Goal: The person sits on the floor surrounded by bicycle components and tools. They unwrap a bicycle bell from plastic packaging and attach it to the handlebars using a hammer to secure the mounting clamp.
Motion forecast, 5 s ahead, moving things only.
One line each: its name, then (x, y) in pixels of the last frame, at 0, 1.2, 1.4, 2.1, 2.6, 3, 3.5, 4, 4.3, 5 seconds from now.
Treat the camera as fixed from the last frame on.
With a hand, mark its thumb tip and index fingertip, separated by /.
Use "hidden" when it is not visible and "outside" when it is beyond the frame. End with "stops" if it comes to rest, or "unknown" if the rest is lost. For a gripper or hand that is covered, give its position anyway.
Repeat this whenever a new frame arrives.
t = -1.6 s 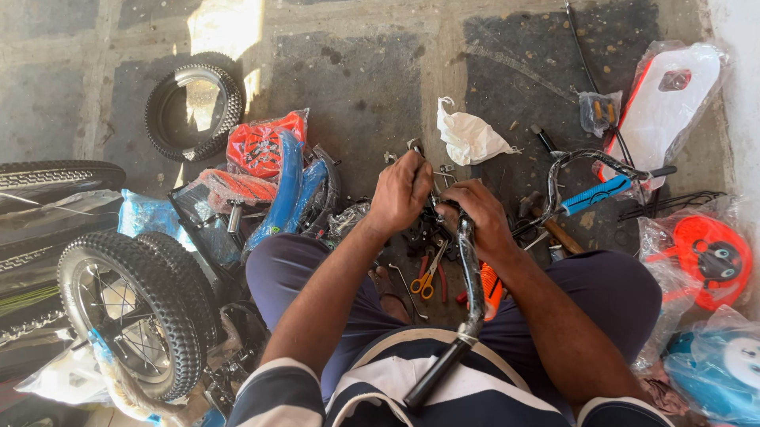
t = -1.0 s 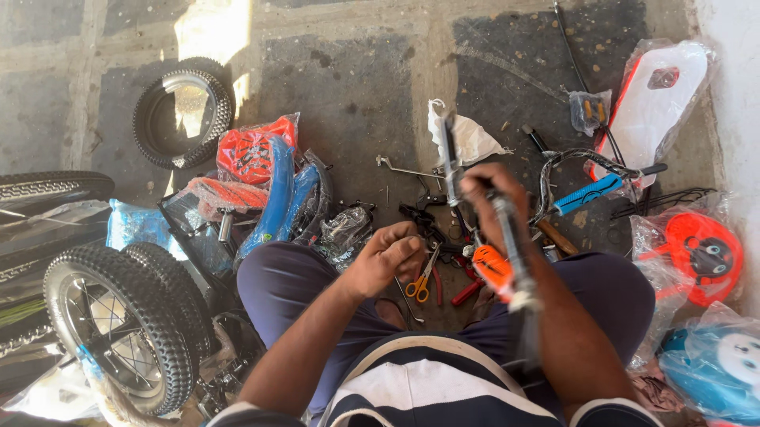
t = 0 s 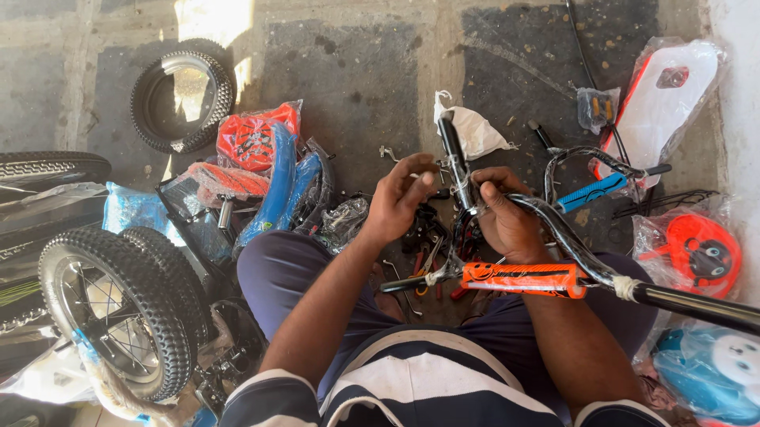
black handlebar with orange pad: (517, 237) (514, 237) (512, 240) (483, 226) (472, 231) (403, 261) (394, 282) (392, 279) (397, 276) (396, 217)
strip of clear plastic wrapping: (460, 176) (449, 186) (448, 193) (425, 213) (435, 184) hidden hidden hidden hidden hidden
left hand: (430, 178)/(432, 163) (431, 192)/(435, 181) (435, 189)/(433, 200) (400, 251)/(393, 257) (382, 201)/(374, 202) (413, 179)/(413, 188) (413, 230)/(404, 228) (412, 236)/(411, 233) (397, 234)/(404, 225) (388, 179)/(377, 170)
right hand: (489, 187)/(480, 179) (477, 193)/(469, 182) (471, 195)/(464, 186) (453, 180)/(456, 176) (452, 184)/(464, 177) (409, 235)/(406, 216) (413, 215)/(399, 191) (409, 219)/(418, 205) (424, 225)/(430, 192) (611, 229)/(622, 233)

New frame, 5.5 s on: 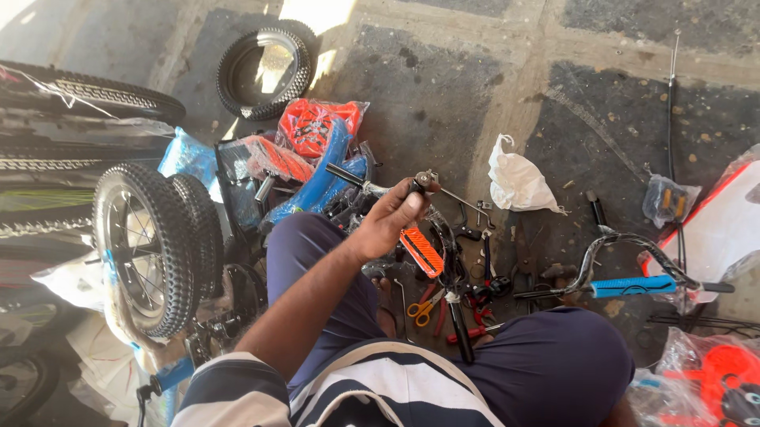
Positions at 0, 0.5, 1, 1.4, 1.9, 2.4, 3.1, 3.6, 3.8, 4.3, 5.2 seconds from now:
black handlebar with orange pad: (433, 231) (410, 233) (383, 224) (357, 253) (372, 228) (383, 226) (378, 232) (386, 227) (385, 215) (382, 216) (386, 228)
wooden-handled hammer: hidden hidden hidden (719, 314) (553, 301) outside (501, 273) (501, 272) (591, 298) (603, 309) (540, 275)
left hand: (421, 201)/(437, 191) (398, 188)/(398, 148) (374, 147)/(350, 93) (407, 215)/(382, 156) (439, 224)/(421, 220) (452, 225)/(433, 221) (447, 231)/(433, 220) (445, 234)/(433, 221) (443, 233)/(431, 220) (442, 240)/(430, 227) (443, 240)/(433, 225)
right hand: (640, 317)/(644, 322) (662, 325)/(663, 326) (670, 323)/(669, 318) (673, 312)/(667, 297) (512, 317)/(505, 290) (599, 416)/(578, 354) (504, 280)/(491, 275) (493, 294)/(493, 291) (554, 318)/(536, 294) (585, 338)/(556, 310) (532, 292)/(514, 285)

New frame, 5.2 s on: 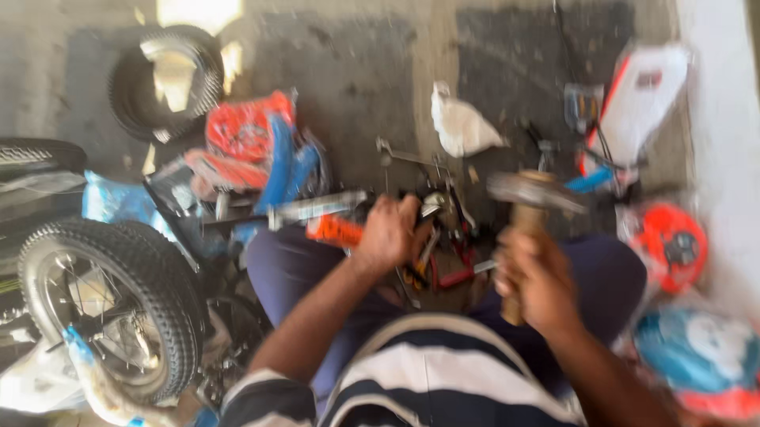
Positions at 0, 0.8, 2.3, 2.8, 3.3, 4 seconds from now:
black handlebar with orange pad: (368, 219) (359, 206) (371, 208) (372, 207) (372, 224) (369, 230)
wooden-handled hammer: (526, 225) (650, 308) (480, 191) (472, 189) (499, 162) (482, 163)
left hand: (427, 216)/(414, 204) (424, 220)/(411, 210) (434, 227)/(426, 178) (431, 236)/(426, 168) (433, 220)/(435, 182) (439, 219)/(427, 178)
right hand: (528, 246)/(508, 242) (602, 304)/(573, 274) (445, 223)/(462, 204) (445, 227)/(456, 199) (460, 196)/(477, 170) (454, 189)/(462, 174)

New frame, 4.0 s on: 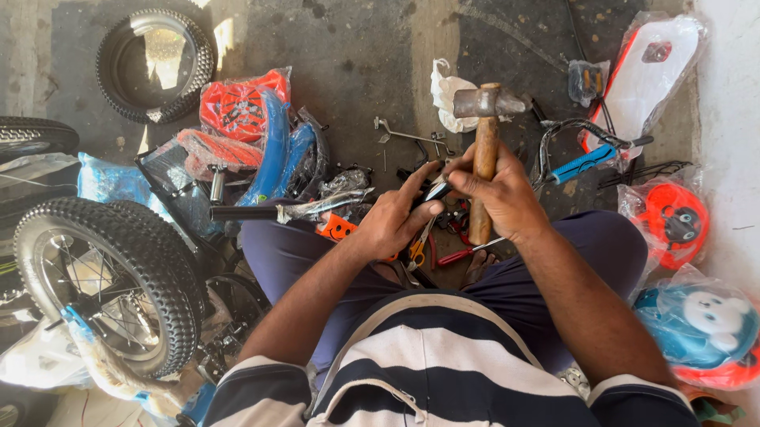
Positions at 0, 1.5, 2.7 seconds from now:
black handlebar with orange pad: (370, 219) (369, 177) (372, 166)
wooden-handled hammer: (486, 148) (559, 250) (482, 236)
left hand: (442, 208)/(430, 165) (420, 205)/(418, 188) (430, 191)/(421, 190)
right hand: (457, 176)/(465, 160) (556, 281)/(529, 251) (488, 263)/(475, 241)

